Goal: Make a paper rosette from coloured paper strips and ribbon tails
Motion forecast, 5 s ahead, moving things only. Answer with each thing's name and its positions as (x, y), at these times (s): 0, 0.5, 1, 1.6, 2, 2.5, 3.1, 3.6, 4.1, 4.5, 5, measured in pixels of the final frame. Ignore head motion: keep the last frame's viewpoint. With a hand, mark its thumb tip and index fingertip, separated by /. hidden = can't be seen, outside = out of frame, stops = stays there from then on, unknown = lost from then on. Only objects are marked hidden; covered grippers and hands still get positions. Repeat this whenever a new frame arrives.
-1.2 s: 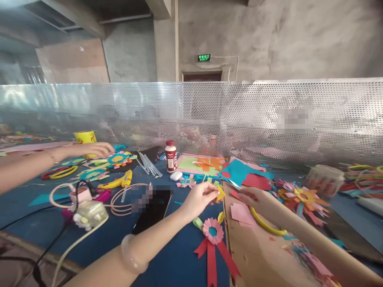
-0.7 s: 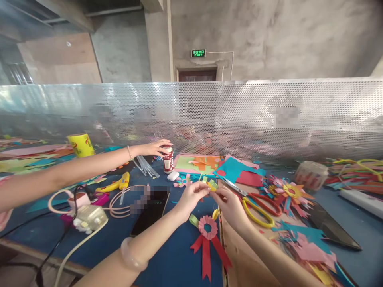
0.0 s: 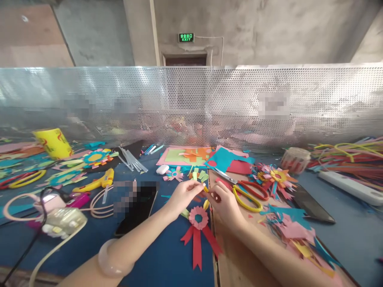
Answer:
right hand: (206, 193)/(208, 198) (209, 188)/(212, 195) (209, 186)/(209, 193) (207, 193)/(203, 188) (209, 189)/(206, 186) (209, 189)/(205, 185) (207, 191)/(207, 188) (208, 191)/(208, 188) (211, 190)/(208, 191) (206, 194)/(202, 196) (207, 195)/(204, 189)

